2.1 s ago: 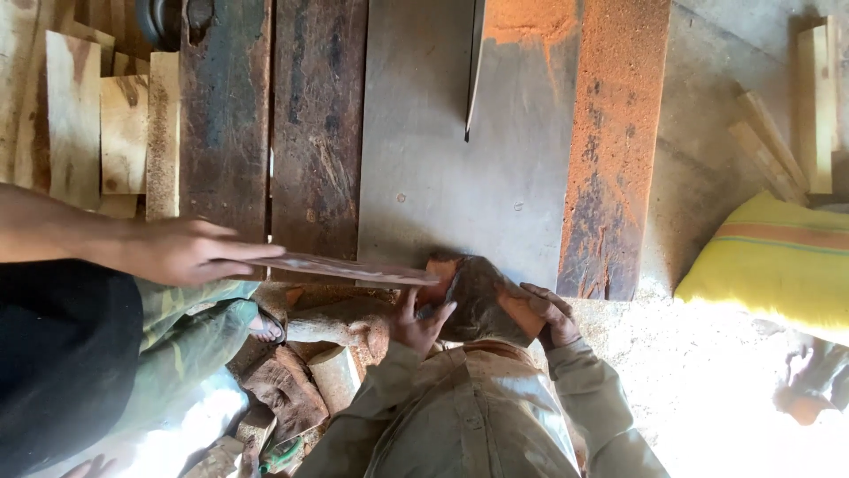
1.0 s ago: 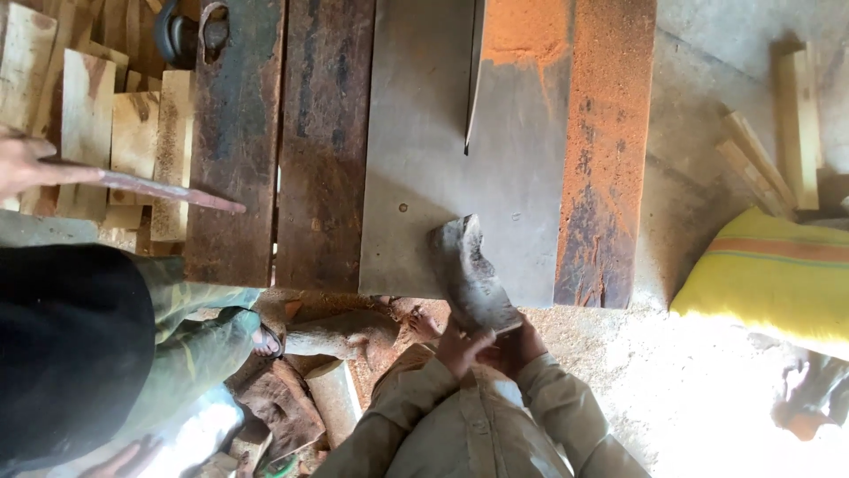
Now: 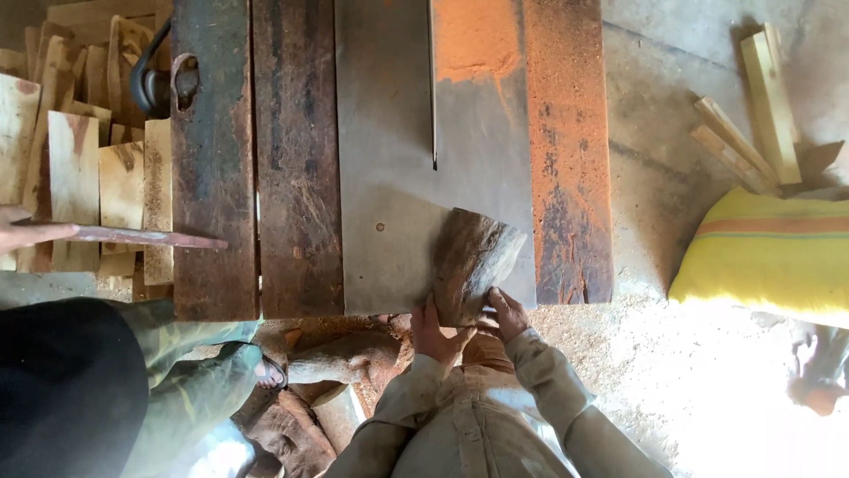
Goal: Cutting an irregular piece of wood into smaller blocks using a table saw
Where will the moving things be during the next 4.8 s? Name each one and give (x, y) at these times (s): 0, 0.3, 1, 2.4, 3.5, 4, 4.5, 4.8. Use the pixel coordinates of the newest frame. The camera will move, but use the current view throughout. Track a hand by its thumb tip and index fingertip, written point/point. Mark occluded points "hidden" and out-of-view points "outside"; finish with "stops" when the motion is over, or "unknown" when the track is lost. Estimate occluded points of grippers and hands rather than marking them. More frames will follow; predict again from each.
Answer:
irregular bark-covered wood chunk: (475, 266) (475, 262) (484, 258) (476, 245) (475, 268) (475, 251) (468, 254) (470, 278)
left hand: (475, 330)/(432, 290) (472, 322)/(432, 279) (505, 331)/(471, 296) (483, 310)/(447, 280) (455, 291)/(428, 249) (459, 265)/(437, 261) (449, 307)/(438, 303) (456, 322)/(429, 317)
right hand: (491, 287)/(489, 285) (492, 282)/(493, 281) (496, 280)/(510, 267) (460, 259)/(512, 231) (525, 242)/(496, 250) (493, 240)/(486, 234) (476, 272)/(492, 262) (493, 275)/(499, 287)

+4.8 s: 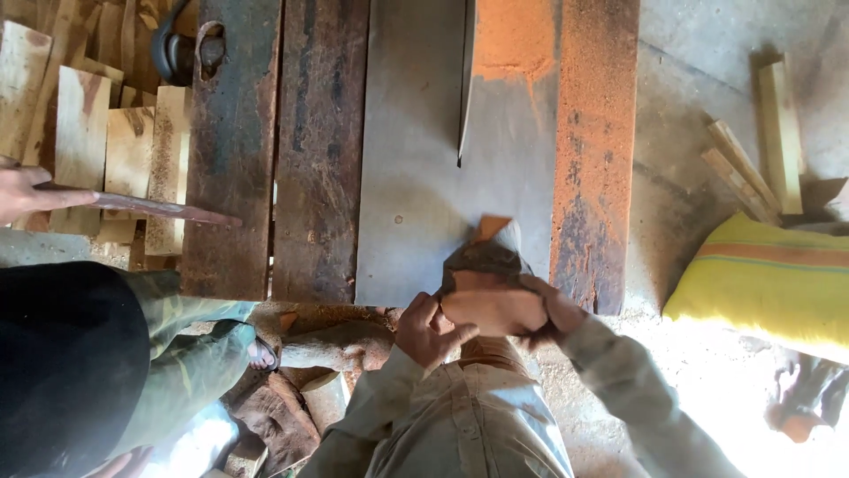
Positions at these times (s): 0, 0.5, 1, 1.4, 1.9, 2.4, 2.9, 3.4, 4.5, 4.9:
irregular bark-covered wood chunk: (490, 281) (508, 267) (492, 260) (493, 250) (494, 247) (525, 303) (496, 267) (485, 259) (504, 254) (507, 226)
left hand: (475, 325)/(446, 318) (491, 297)/(452, 252) (489, 266)/(453, 244) (508, 316)/(472, 283) (511, 318)/(472, 287) (523, 385)/(498, 331) (484, 328)/(449, 290) (456, 302)/(427, 266) (511, 300)/(486, 299) (525, 277)/(499, 282)
right hand: (513, 281)/(515, 293) (524, 296)/(517, 262) (518, 225)/(513, 243) (504, 248)/(537, 236) (478, 265)/(530, 234) (552, 303)/(527, 288) (506, 302)/(524, 280) (503, 293)/(529, 245) (514, 275)/(529, 253) (523, 260)/(533, 250)

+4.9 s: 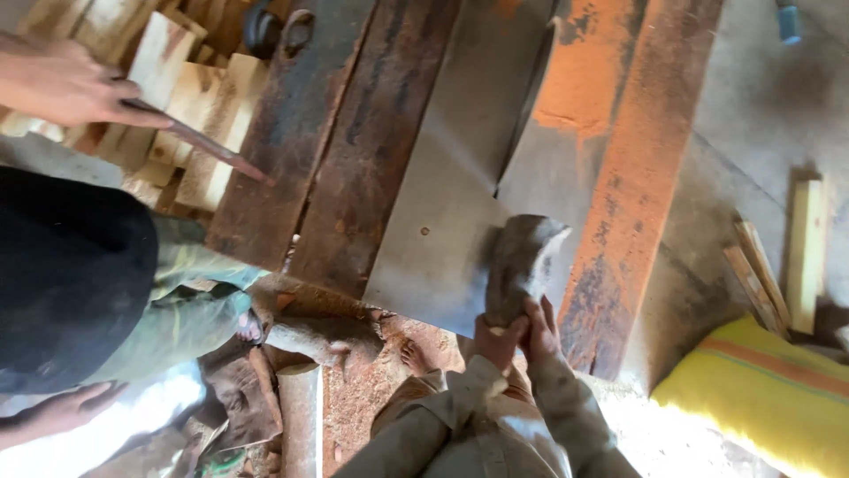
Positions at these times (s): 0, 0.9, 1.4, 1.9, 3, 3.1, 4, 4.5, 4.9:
irregular bark-covered wood chunk: (523, 268) (525, 256) (525, 243) (530, 243) (524, 316) (523, 314) (455, 307) (433, 269) (436, 241)
left hand: (527, 322)/(500, 320) (532, 307)/(508, 310) (538, 291)/(513, 291) (540, 294)/(500, 290) (512, 381)/(480, 337) (521, 388)/(480, 334) (458, 379)/(431, 324) (420, 310)/(393, 290) (419, 271)/(395, 252)
right hand: (529, 305)/(541, 298) (538, 266)/(531, 282) (537, 269)/(532, 288) (532, 254)/(521, 271) (549, 308)/(564, 300) (550, 308)/(563, 300) (499, 327)/(451, 333) (432, 299)/(440, 308) (420, 269)/(428, 283)

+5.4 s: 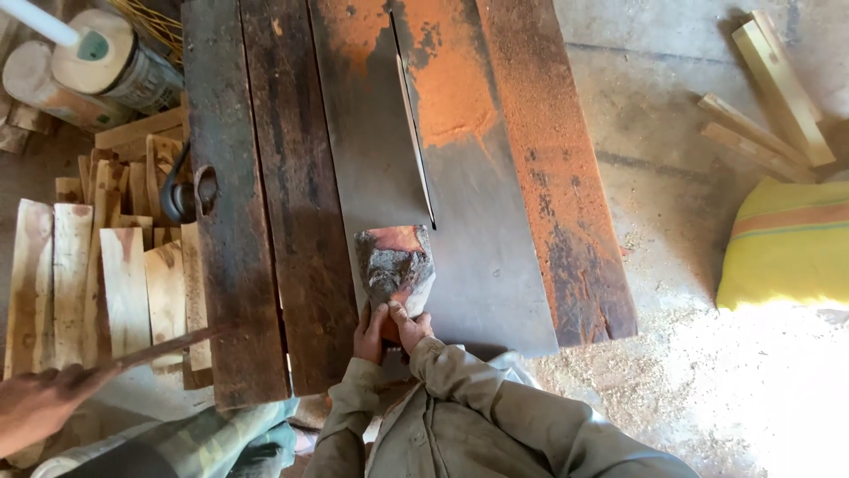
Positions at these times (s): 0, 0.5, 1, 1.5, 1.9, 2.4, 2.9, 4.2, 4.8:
irregular bark-covered wood chunk: (395, 270) (396, 256) (395, 252) (397, 248) (395, 245) (452, 322) (465, 309) (473, 298) (467, 303)
left hand: (386, 304)/(369, 298) (383, 291)/(368, 284) (386, 288)/(370, 280) (387, 285)/(370, 276) (387, 284)/(372, 278) (417, 348)/(456, 350) (466, 342)/(499, 349) (515, 362)/(477, 340) (495, 370)/(476, 351)
right hand: (392, 301)/(413, 317) (388, 283)/(406, 300) (389, 282)/(406, 299) (391, 277)/(408, 295) (392, 277)/(409, 293) (456, 342)/(460, 317) (460, 350)/(496, 293) (453, 338)/(498, 279) (458, 347)/(505, 294)

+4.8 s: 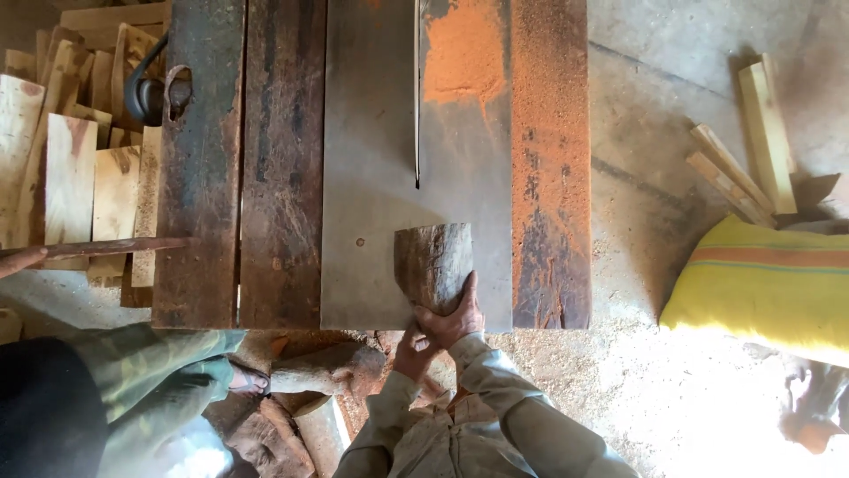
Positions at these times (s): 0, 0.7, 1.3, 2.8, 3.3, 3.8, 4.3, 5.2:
irregular bark-covered wood chunk: (434, 268) (428, 270) (469, 265) (454, 209) (446, 184) (444, 174) (443, 168) (442, 164)
left hand: (447, 338)/(433, 317) (407, 276)/(377, 258) (455, 305)/(431, 294) (470, 250)/(459, 252) (463, 219)/(451, 229) (465, 209)/(455, 218) (466, 204)/(456, 211) (463, 198)/(455, 208)
right hand: (417, 308)/(473, 267) (451, 327)/(476, 290) (479, 259)/(516, 232) (480, 210)/(497, 193) (475, 181)/(489, 168) (473, 168)/(487, 156) (473, 164)/(487, 152) (470, 159)/(485, 147)

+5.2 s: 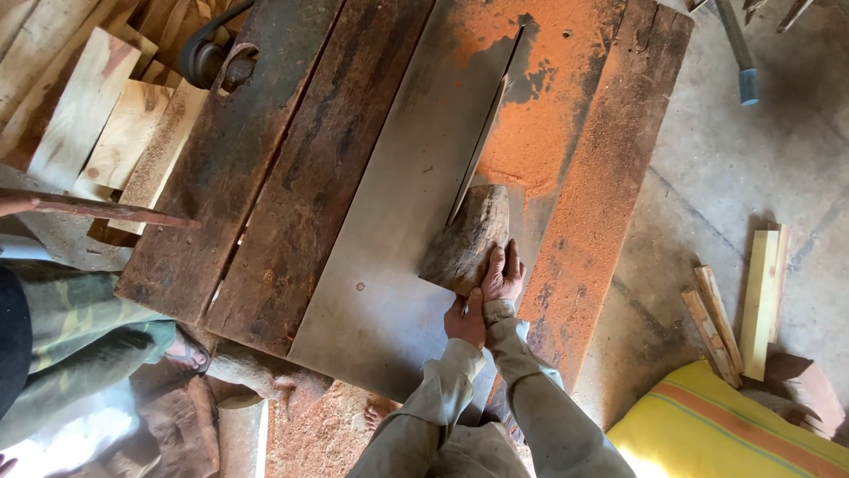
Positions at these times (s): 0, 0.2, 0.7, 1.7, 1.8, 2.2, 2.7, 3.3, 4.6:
irregular bark-covered wood chunk: (468, 240) (468, 238) (469, 232) (476, 213) (475, 211) (477, 205) (479, 197) (488, 182) (490, 295)
left hand: (477, 284)/(463, 285) (477, 283)/(463, 284) (478, 276)/(465, 278) (486, 257)/(470, 260) (487, 253)/(469, 258) (488, 246)/(471, 250) (488, 238)/(471, 245) (482, 226)/(474, 236) (481, 362)/(482, 352)
right hand: (498, 250)/(514, 240) (498, 248)/(515, 238) (499, 242)/(515, 234) (504, 222)/(521, 218) (504, 219)/(521, 217) (505, 214)/(519, 211) (504, 205)/(519, 203) (496, 179)/(515, 177) (543, 258)/(536, 253)

